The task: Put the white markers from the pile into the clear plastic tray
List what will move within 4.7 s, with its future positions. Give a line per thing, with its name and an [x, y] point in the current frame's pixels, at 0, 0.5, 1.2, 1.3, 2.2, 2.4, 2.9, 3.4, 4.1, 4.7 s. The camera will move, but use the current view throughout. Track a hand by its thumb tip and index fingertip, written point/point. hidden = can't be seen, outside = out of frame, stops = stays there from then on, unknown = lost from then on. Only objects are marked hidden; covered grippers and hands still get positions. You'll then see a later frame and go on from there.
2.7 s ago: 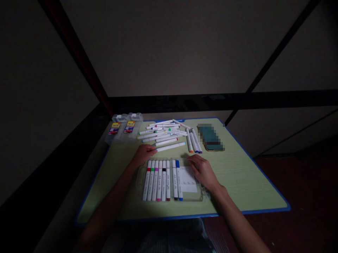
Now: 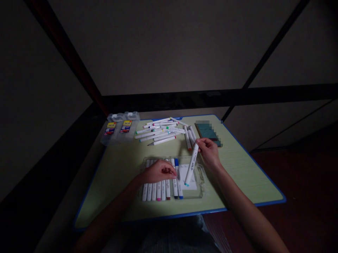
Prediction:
left hand: [176, 178]/[177, 179] [177, 182]/[182, 177] [178, 184]/[187, 177] [179, 184]/[187, 177] [179, 180]/[187, 178] [180, 179]/[187, 179] [180, 179]/[186, 178] [179, 179]/[186, 178] [179, 180]/[187, 177] [178, 180]/[188, 171]

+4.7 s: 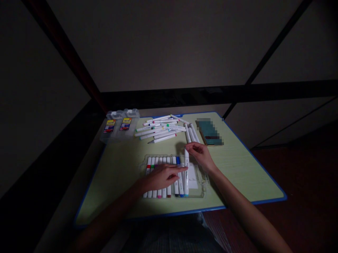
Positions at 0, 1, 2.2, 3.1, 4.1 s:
white marker with teal end: [186, 172] [188, 157] [173, 140] [173, 144] [172, 146]
left hand: [178, 177]/[188, 169] [178, 176]/[183, 162] [155, 146]/[155, 143] [156, 151]/[159, 146] [157, 153]/[159, 148]

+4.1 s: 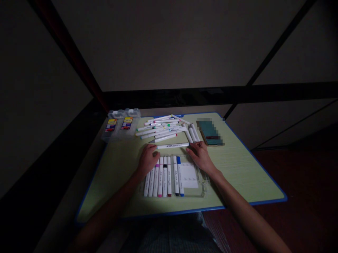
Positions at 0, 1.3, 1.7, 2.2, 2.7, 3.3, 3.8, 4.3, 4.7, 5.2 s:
white marker with red end: [166, 138] [166, 138] [166, 138] [166, 138] [166, 138] [166, 138] [167, 138] [166, 138] [167, 139] [176, 141]
left hand: [158, 153]/[160, 148] [157, 152]/[159, 146] [157, 153]/[159, 147] [158, 153]/[160, 147] [157, 153]/[159, 147] [155, 150]/[158, 145] [158, 137]/[160, 136] [160, 140]/[160, 140] [160, 142]/[161, 141] [165, 141]/[168, 138]

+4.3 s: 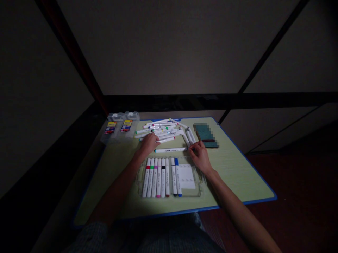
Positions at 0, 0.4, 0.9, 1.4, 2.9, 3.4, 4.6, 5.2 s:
white marker with red end: [165, 141] [165, 142] [174, 143] [183, 154] [184, 174] [182, 176] [183, 178] [183, 179]
left hand: [159, 143]/[159, 142] [159, 144]/[159, 144] [164, 143]/[167, 141] [174, 148]/[177, 149] [185, 160]/[184, 159] [183, 159]/[182, 158] [183, 161]/[186, 161] [183, 165]/[184, 160]
right hand: [190, 149]/[189, 150] [187, 149]/[188, 148] [188, 151]/[187, 149] [192, 163]/[189, 156] [184, 197]/[180, 187] [201, 196]/[198, 196] [202, 174]/[203, 178] [186, 172]/[192, 158]

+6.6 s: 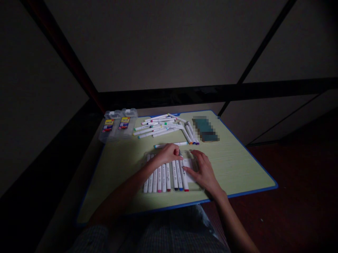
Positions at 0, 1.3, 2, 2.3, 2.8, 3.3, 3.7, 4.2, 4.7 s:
white marker with red end: [184, 174] [183, 173] [183, 174] [182, 174] [182, 175] [182, 175] [179, 172] [174, 150] [173, 148]
left hand: [182, 159]/[177, 157] [179, 155]/[174, 155] [170, 157]/[174, 155] [170, 158]/[173, 159] [168, 158]/[172, 159] [169, 158]/[174, 157] [168, 155]/[172, 157] [165, 148]/[168, 150] [163, 151]/[165, 149]
right hand: [184, 167]/[190, 152] [193, 153]/[193, 148] [183, 154]/[178, 153] [180, 157]/[175, 156] [178, 158]/[174, 158] [180, 159]/[177, 157] [183, 158]/[179, 155] [185, 149]/[182, 146] [184, 147]/[182, 144]

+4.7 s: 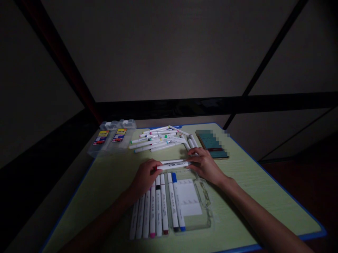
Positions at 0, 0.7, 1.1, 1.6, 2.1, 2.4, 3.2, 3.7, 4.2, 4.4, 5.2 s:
white marker with pale gray end: [163, 148] [163, 148] [163, 148] [163, 148] [163, 148] [163, 148] [163, 145] [165, 149] [167, 155] [168, 155] [175, 151]
left hand: [161, 170]/[163, 167] [159, 168]/[162, 167] [157, 169]/[161, 168] [157, 168]/[160, 168] [157, 168]/[160, 168] [156, 167]/[160, 168] [154, 150]/[155, 149] [154, 152]/[154, 153] [152, 156]/[153, 155] [153, 156]/[153, 155] [157, 154]/[158, 153]
right hand: [187, 166]/[184, 162] [187, 168]/[184, 164] [187, 166]/[184, 162] [187, 166]/[184, 162] [186, 163]/[185, 163] [187, 160]/[186, 163] [191, 157]/[189, 159] [191, 158]/[189, 159] [190, 159]/[189, 161] [191, 158]/[189, 161] [193, 151]/[189, 149]

